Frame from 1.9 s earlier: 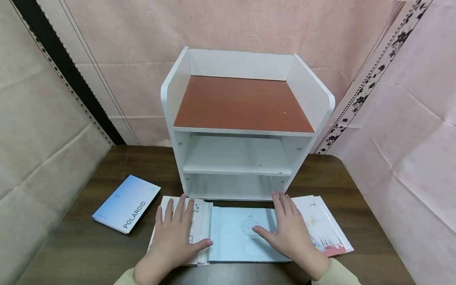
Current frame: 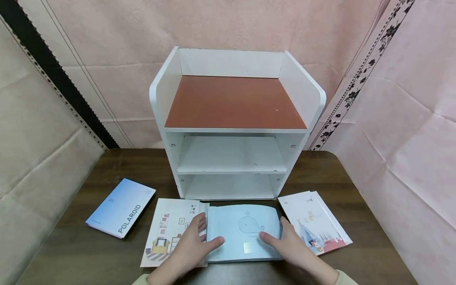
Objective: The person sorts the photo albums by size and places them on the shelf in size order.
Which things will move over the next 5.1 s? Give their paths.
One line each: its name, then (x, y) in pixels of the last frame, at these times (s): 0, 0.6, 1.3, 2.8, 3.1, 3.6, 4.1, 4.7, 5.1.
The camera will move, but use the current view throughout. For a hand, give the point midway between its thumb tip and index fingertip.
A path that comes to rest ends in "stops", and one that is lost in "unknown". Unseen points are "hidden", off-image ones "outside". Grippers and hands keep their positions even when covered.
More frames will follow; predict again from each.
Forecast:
light blue whale photo album: (244, 232) (245, 230) (241, 236) (235, 229) (234, 226) (235, 224) (238, 220) (244, 206) (237, 204)
left hand: (213, 225) (212, 224) (208, 227) (200, 216) (199, 214) (200, 213) (201, 210) (208, 214) (200, 211)

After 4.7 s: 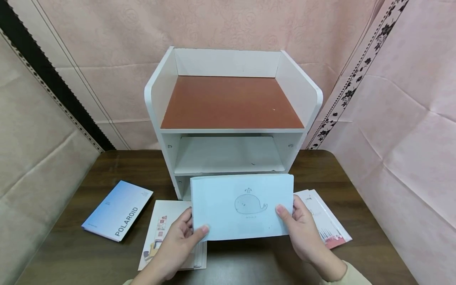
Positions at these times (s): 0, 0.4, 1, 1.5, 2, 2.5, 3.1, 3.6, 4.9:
light blue whale photo album: (242, 207) (236, 204) (235, 195) (240, 169) (239, 129) (238, 119) (238, 118) (234, 121) (235, 107)
left hand: (206, 216) (198, 213) (196, 205) (197, 186) (185, 148) (186, 140) (185, 134) (185, 136) (190, 119)
right hand: (275, 201) (271, 201) (270, 202) (280, 176) (286, 142) (287, 128) (287, 123) (285, 126) (277, 117)

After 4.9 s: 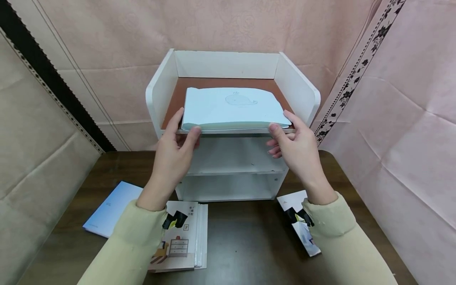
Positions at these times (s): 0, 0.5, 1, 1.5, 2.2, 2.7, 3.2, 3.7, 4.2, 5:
white album with living room illustration: (178, 236) (178, 236) (178, 236) (178, 236) (178, 236) (170, 231) (171, 230) (176, 230) (174, 232) (184, 234)
left hand: (190, 119) (188, 154) (185, 193) (169, 207) (161, 219) (162, 222) (163, 224) (166, 225) (166, 226) (174, 224)
right hand: (275, 117) (279, 147) (252, 183) (235, 200) (222, 215) (217, 224) (213, 228) (211, 229) stops

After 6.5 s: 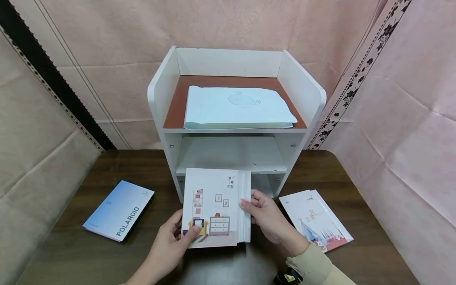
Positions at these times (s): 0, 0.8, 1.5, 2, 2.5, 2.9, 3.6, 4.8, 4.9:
white album with living room illustration: (217, 206) (218, 194) (215, 174) (213, 169) (210, 163) (209, 164) (207, 162) (204, 154) (204, 153)
left hand: (197, 217) (196, 205) (192, 186) (190, 180) (184, 175) (184, 177) (183, 181) (185, 175) (184, 175)
right hand: (238, 197) (239, 198) (237, 185) (233, 183) (233, 176) (233, 173) (231, 176) (227, 166) (226, 166)

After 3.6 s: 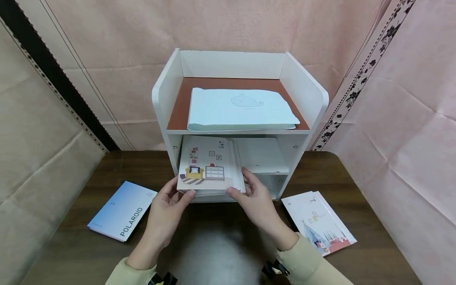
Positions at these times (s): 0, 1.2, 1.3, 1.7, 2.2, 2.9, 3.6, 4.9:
white album with living room illustration: (210, 163) (207, 155) stops
white album with tent illustration: (318, 223) (318, 223) (318, 223) (318, 223) (318, 223) (318, 223) (318, 223) (303, 234)
left hand: (187, 182) (188, 176) (188, 175) (187, 177) (190, 193) (212, 208) (232, 219) (280, 244)
right hand: (234, 177) (230, 167) (229, 167) (229, 166) (244, 181) (283, 201) (316, 200) (315, 219)

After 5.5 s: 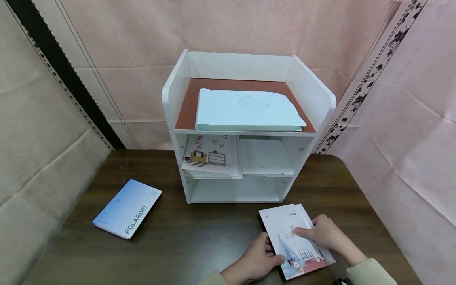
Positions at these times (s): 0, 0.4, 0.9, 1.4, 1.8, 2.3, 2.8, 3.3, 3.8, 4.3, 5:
white album with tent illustration: (296, 241) (297, 242) (292, 243) (284, 237) (276, 225) (271, 208) (269, 206) (269, 201) (268, 198) (266, 197) (268, 185)
left hand: (279, 249) (279, 247) (276, 244) (268, 239) (258, 231) (256, 223) (251, 217) (250, 217) (249, 215) (247, 213) (248, 202)
right hand: (303, 230) (303, 228) (298, 225) (293, 217) (290, 208) (286, 197) (282, 194) (281, 192) (279, 191) (279, 197) (280, 197)

